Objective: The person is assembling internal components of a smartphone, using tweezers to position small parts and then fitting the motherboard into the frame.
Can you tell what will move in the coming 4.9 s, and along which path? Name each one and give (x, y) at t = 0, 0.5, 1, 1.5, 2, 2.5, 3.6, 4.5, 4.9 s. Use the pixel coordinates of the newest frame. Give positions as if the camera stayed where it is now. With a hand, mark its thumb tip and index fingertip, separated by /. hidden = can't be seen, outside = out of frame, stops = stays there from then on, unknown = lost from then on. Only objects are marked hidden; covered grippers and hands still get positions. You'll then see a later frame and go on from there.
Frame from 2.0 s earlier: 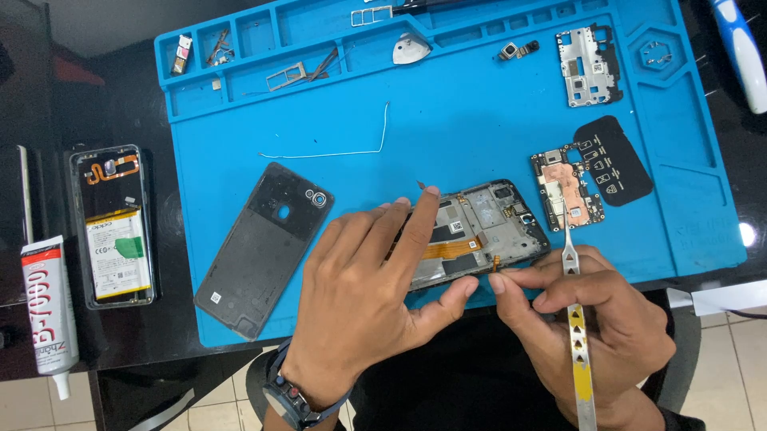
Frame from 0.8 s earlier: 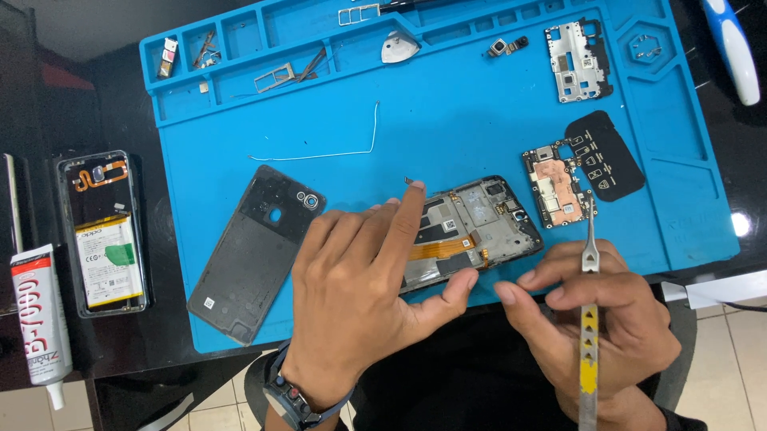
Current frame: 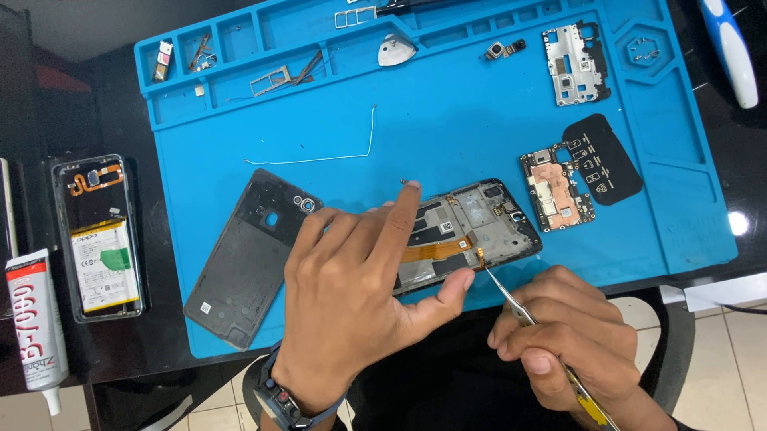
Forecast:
metal tweezers with yellow markings: (560, 362) (558, 364) (599, 364) (631, 342) (600, 337) (609, 343) stops
left hand: (472, 273)/(417, 190) (472, 275)/(418, 191) (467, 295)/(419, 202) (473, 280)/(423, 202) (475, 280)/(425, 205) (463, 286)/(441, 230) (465, 288)/(471, 266) stops
right hand: (528, 343)/(506, 349) (524, 342)/(504, 349) (554, 364)/(545, 355) (650, 351)/(561, 293) (511, 308)/(499, 281) (508, 300)/(503, 282) (511, 297)/(495, 273) stops

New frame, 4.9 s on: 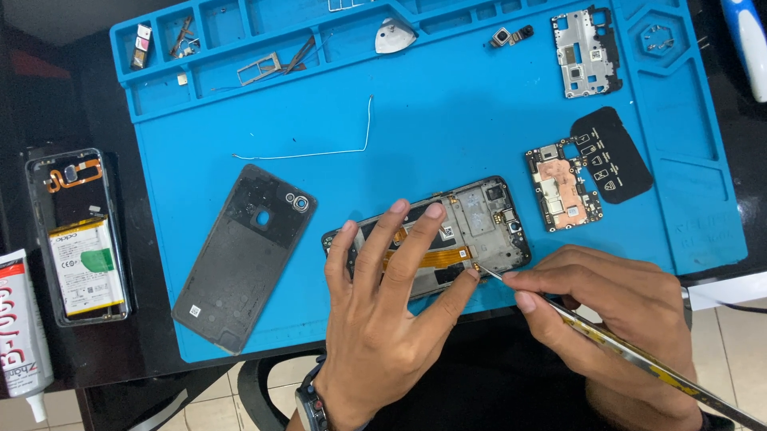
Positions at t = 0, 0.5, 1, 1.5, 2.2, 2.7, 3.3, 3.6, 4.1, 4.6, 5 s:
metal tweezers with yellow markings: (621, 347) (621, 351) (623, 351) (623, 351) (623, 354) (627, 356) (599, 346) (591, 333) (584, 348) (590, 348) (602, 347)
open phone frame with orange flex cables: (427, 242) (427, 243) (427, 242) (427, 243) (427, 243) (427, 241) (432, 223) (430, 220) (443, 261) stops
left hand: (469, 288)/(478, 269) (471, 290)/(473, 276) (473, 289)/(476, 276) (473, 289)/(470, 282) (470, 283)/(464, 286) (463, 286)/(465, 270) (459, 271)/(463, 239) (460, 267)/(458, 235) (472, 305)/(469, 296) (478, 348)/(486, 313) (476, 336)/(485, 308)
right hand: (513, 296)/(502, 278) (516, 297)/(502, 287) (515, 294)/(504, 286) (522, 313)/(513, 301) (519, 307)/(505, 294) (517, 306)/(510, 295) (519, 300)/(517, 282) (521, 303)/(525, 276) (530, 334)/(526, 302) (541, 325)/(531, 311) (551, 326)/(540, 309)

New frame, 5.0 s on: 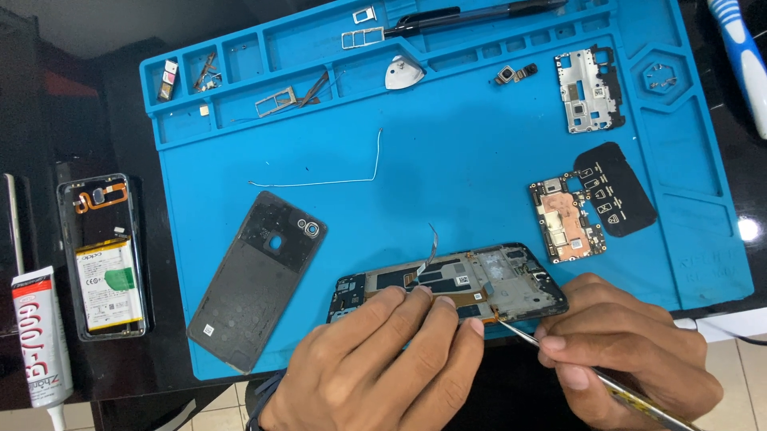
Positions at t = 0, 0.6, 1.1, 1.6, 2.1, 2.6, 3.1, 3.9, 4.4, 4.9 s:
metal tweezers with yellow markings: (604, 380) (604, 379) (635, 381) (635, 383) (632, 385) (628, 389) (615, 395) (612, 396) (622, 389) (606, 372)
left hand: (480, 364)/(488, 337) (481, 371)/(493, 344) (486, 362)/(497, 343) (486, 366)/(497, 344) (486, 360)/(495, 345) (485, 366)/(496, 348) (478, 345)/(472, 343) (476, 339)/(468, 344) (475, 340)/(457, 323) (477, 356)/(487, 334)
right hand: (554, 356)/(543, 338) (554, 354)/(539, 335) (576, 347)/(550, 334) (576, 350)/(555, 339) (571, 353)/(549, 340) (563, 363)/(541, 344) (544, 363)/(519, 351) (539, 359)/(520, 346) (560, 390)/(534, 351) (510, 346)/(525, 336)

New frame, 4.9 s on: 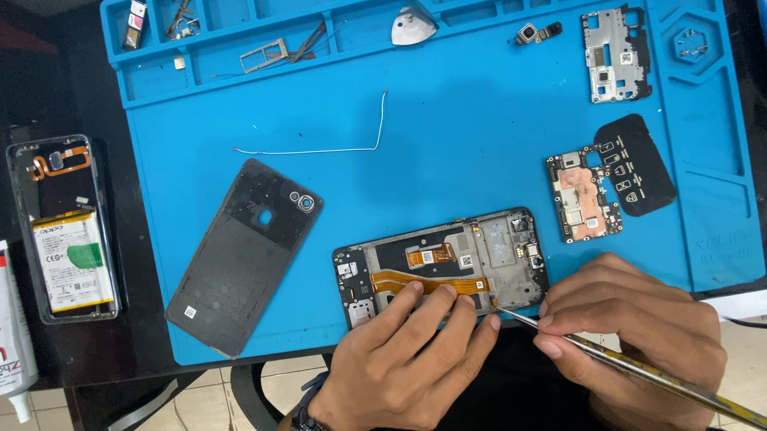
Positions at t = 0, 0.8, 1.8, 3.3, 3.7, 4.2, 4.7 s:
metal tweezers with yellow markings: (629, 365) (627, 361) (628, 361) (639, 370) stops
right hand: (523, 336)/(539, 326) (514, 315)/(535, 312) (516, 320)/(535, 320) (525, 325)/(539, 323) (524, 323)/(537, 320) (530, 323)/(543, 323) (531, 330)/(541, 326)

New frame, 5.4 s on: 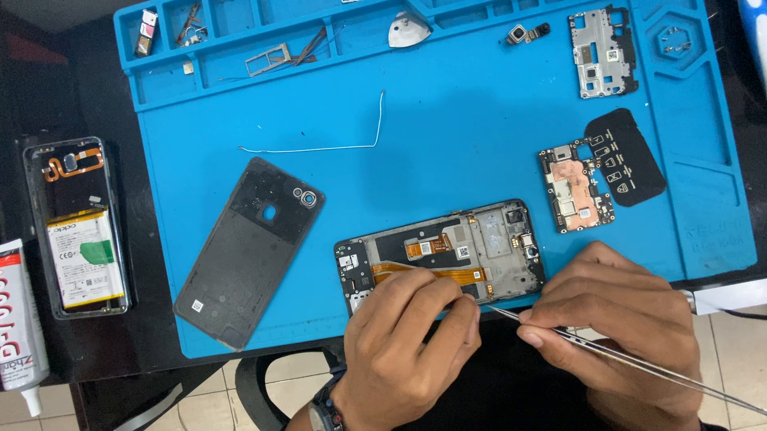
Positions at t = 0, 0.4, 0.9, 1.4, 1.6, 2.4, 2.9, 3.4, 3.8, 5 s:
metal tweezers with yellow markings: (626, 358) (621, 357) (625, 360) (624, 365) (625, 366) (671, 361) outside hidden hidden hidden
open phone frame with orange flex cables: (439, 262) (437, 262) (438, 261) (439, 261) (439, 261) (439, 263) (441, 267) (436, 268) (434, 268) (428, 280)
left hand: (474, 302)/(466, 309) (466, 300)/(463, 308) (470, 302)/(467, 311) (468, 304)/(467, 305) (469, 302)/(463, 308) (472, 306)/(466, 308) (476, 310)/(469, 313) (475, 312)/(465, 315) (472, 317)/(462, 315) (451, 412)/(409, 381)
right hand: (513, 326)/(526, 326) (511, 329)/(521, 322) (509, 331)/(516, 324) (502, 341)/(510, 326) (500, 339)/(511, 325) (554, 323)/(562, 301) (749, 16)/outside outside outside outside

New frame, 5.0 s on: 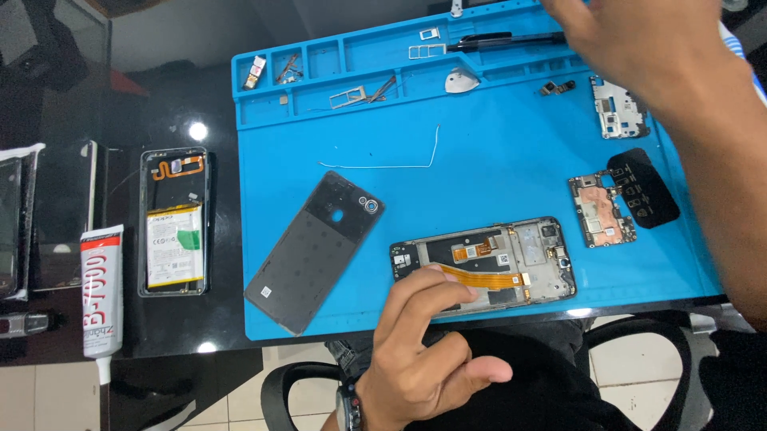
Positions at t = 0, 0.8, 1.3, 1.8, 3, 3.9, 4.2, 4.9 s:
open phone frame with orange flex cables: (482, 266) (428, 226) (604, 50) outside (531, 100) (524, 123) (514, 129) (506, 144)
motherboard with copper shielding: (602, 210) (602, 210) (602, 210) (602, 218) (434, 46) (464, 59) (468, 68) (492, 88)
left hand: (505, 368)/(459, 358) (458, 277)/(347, 237) (594, 253)/(455, 129) (622, 258)/(597, 175) (412, 69)/(377, 30) (446, 89)/(418, 42) (447, 101)/(425, 55) (466, 115)/(449, 54)
right hand: outside/(591, 14) (529, 53)/(509, 30) outside outside (616, 9)/(465, 52) (589, 12)/(444, 88) (561, 41)/(443, 89) (551, 63)/(457, 97)

